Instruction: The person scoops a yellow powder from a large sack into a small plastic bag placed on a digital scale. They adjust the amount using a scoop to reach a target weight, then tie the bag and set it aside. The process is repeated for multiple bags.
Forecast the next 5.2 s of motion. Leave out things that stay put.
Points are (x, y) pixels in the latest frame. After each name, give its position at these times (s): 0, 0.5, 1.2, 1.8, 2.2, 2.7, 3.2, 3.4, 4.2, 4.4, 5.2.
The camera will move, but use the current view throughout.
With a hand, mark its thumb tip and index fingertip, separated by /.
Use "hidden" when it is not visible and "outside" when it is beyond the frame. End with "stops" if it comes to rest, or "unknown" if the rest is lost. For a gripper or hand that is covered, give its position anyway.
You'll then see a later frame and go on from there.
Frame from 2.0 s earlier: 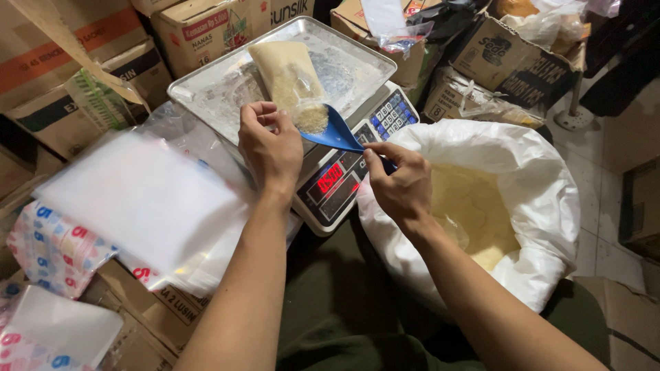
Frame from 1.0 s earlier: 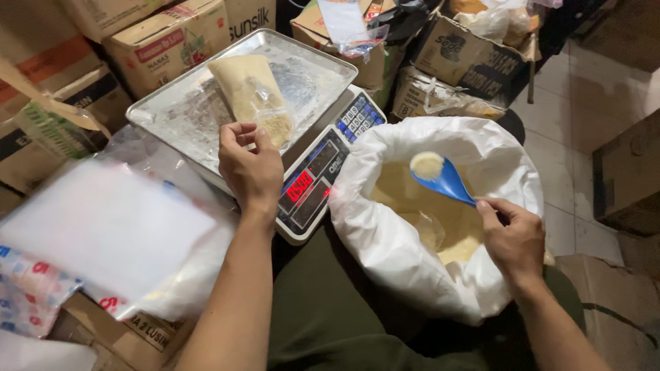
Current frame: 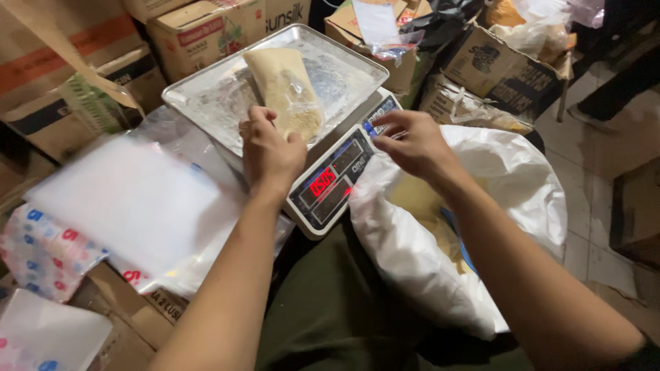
small clear plastic bag for powder: (284, 90) (285, 87) (286, 41) (286, 64) (282, 76) (300, 85) (328, 87) (368, 85) (388, 191) (380, 223) (441, 315)
left hand: (289, 131)/(267, 113) (287, 118)/(272, 107) outside outside outside (325, 49)/(268, 8) outside outside (412, 99)/(421, 121) (422, 141)/(421, 161) (484, 284)/(466, 290)
right hand: (378, 143)/(378, 129) (318, 116)/(332, 124) outside outside (262, 16)/outside outside/(284, 8) outside outside (428, 69)/(372, 87) (438, 88)/(396, 103) (651, 205)/(609, 217)

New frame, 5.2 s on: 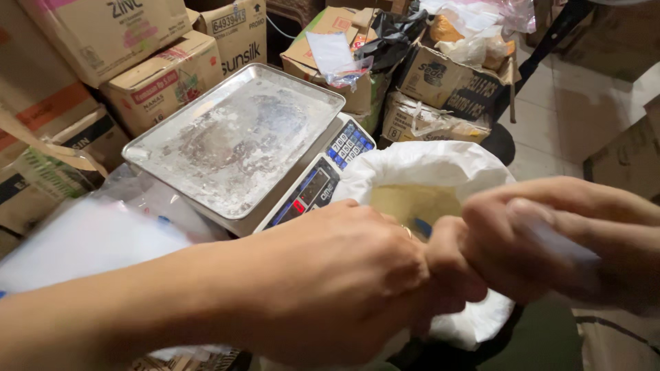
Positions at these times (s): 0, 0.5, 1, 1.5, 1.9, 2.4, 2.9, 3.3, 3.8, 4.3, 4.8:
small clear plastic bag for powder: (387, 345) (368, 264) (328, 208) (351, 152) (500, 73) (366, 48) (273, 103) (241, 133) (243, 158) (241, 168) (232, 153)
left hand: (420, 310)/(411, 315) (434, 231)/(410, 239) (378, 111)/(378, 142) (394, 104)/(391, 105) unknown
right hand: (545, 218)/(521, 230) (538, 193)/(512, 151) (403, 147)/(371, 74) (461, 95)/(455, 113) (447, 13)/(447, 13) (310, 48)/(301, 45) (257, 45)/(265, 60) (250, 34)/(227, 39) (243, 87)/(235, 91) (223, 105)/(231, 98) (226, 99)/(213, 96)

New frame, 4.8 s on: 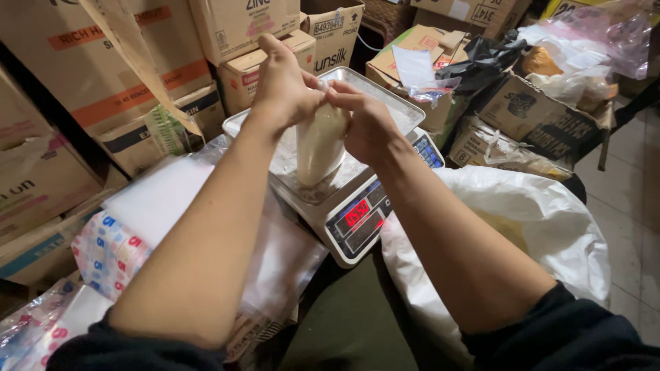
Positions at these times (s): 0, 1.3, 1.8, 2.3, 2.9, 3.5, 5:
small clear plastic bag for powder: (321, 142) (321, 135) (326, 134) (326, 140) (322, 135) (417, 143) (657, 359)
left hand: (325, 90)/(286, 54) (322, 63)/(298, 4) (328, 80)/(336, 78) (336, 70)/(334, 97) (314, 79)/(323, 90) (408, 51)/(426, 59) (639, 335)/(636, 326)
right hand: (330, 92)/(319, 88) (326, 86)/(336, 94) (337, 57)/(340, 82) (344, 59)/(354, 82) (345, 70)/(344, 84) (453, 166)/(420, 140) (653, 345)/(625, 342)

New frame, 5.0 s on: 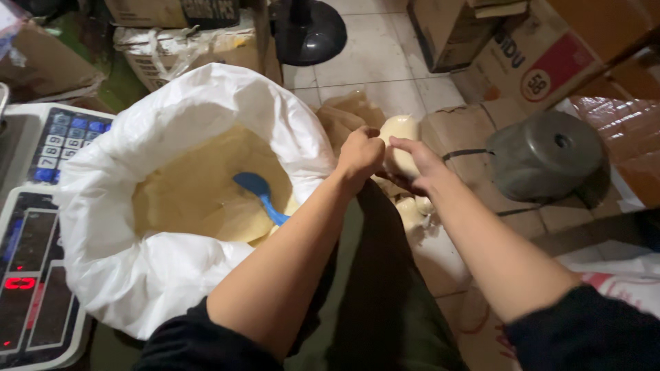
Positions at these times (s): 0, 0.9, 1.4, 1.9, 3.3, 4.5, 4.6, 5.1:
small clear plastic bag for powder: hidden hidden hidden hidden outside outside outside (49, 295)
left hand: (377, 144)/(378, 133) (365, 142)/(369, 127) (306, 119)/(311, 106) (15, 193)/(28, 174) outside outside outside outside
right hand: (392, 139)/(384, 147) (371, 140)/(366, 136) (335, 109)/(339, 96) (85, 164)/(82, 145) outside outside (10, 330)/outside (70, 223)/(56, 238)

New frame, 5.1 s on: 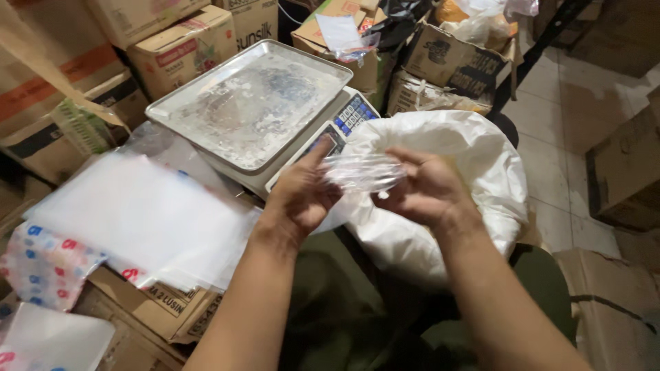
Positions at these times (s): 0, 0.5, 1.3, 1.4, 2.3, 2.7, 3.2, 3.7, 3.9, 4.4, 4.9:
small clear plastic bag for powder: (356, 177) (417, 140) (384, 139) (386, 138) (365, 133) (359, 131) (348, 128) (339, 130) (346, 129) (360, 125) (392, 140)
clear plastic measuring cup: hidden hidden (419, 220) (417, 214) hidden hidden hidden (385, 188) (388, 192) (397, 204) (442, 159)
left hand: (329, 148)/(328, 156) (404, 139)/(411, 132) (364, 130)/(370, 110) (365, 130)/(371, 112) (339, 124)/(344, 106) (329, 126)/(331, 106) (319, 131)/(321, 109) (308, 126)/(310, 106) (316, 127)/(318, 108) (344, 122)/(336, 102) (380, 130)/(377, 134)
right hand: (399, 149)/(387, 152) (413, 157)/(411, 125) (404, 206)/(411, 210) (406, 200)/(414, 205) (380, 190)/(404, 147) (382, 195)/(404, 151) (379, 194)/(401, 153) (383, 201)/(389, 181) (390, 202)/(389, 191) (430, 199)/(427, 203) (480, 162)/(462, 145)

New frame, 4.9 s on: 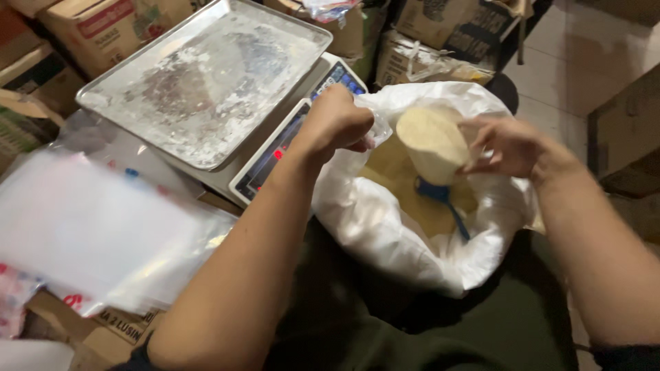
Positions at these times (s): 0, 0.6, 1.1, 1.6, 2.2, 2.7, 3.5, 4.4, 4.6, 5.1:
small clear plastic bag for powder: (373, 128) (398, 143) (417, 153) (429, 160) (427, 165) (412, 158) (387, 125) (370, 134) (372, 139) (384, 136)
clear plastic measuring cup: (434, 143) (492, 92) (497, 85) (507, 68) (510, 55) hidden hidden (406, 188) (409, 184) (454, 106)
left hand: (358, 117)/(356, 120) (432, 100)/(431, 113) (447, 107)/(450, 109) (452, 100)/(456, 78) (452, 95)/(463, 67) (413, 103)/(417, 63) (366, 87)/(385, 38) (336, 108)/(356, 56) (335, 111)/(357, 59) (370, 96)/(383, 53)
right hand: (478, 147)/(458, 125) (494, 59)/(519, 43) (489, 57)/(533, 22) (495, 28)/outside (495, 19)/(565, 22) unknown

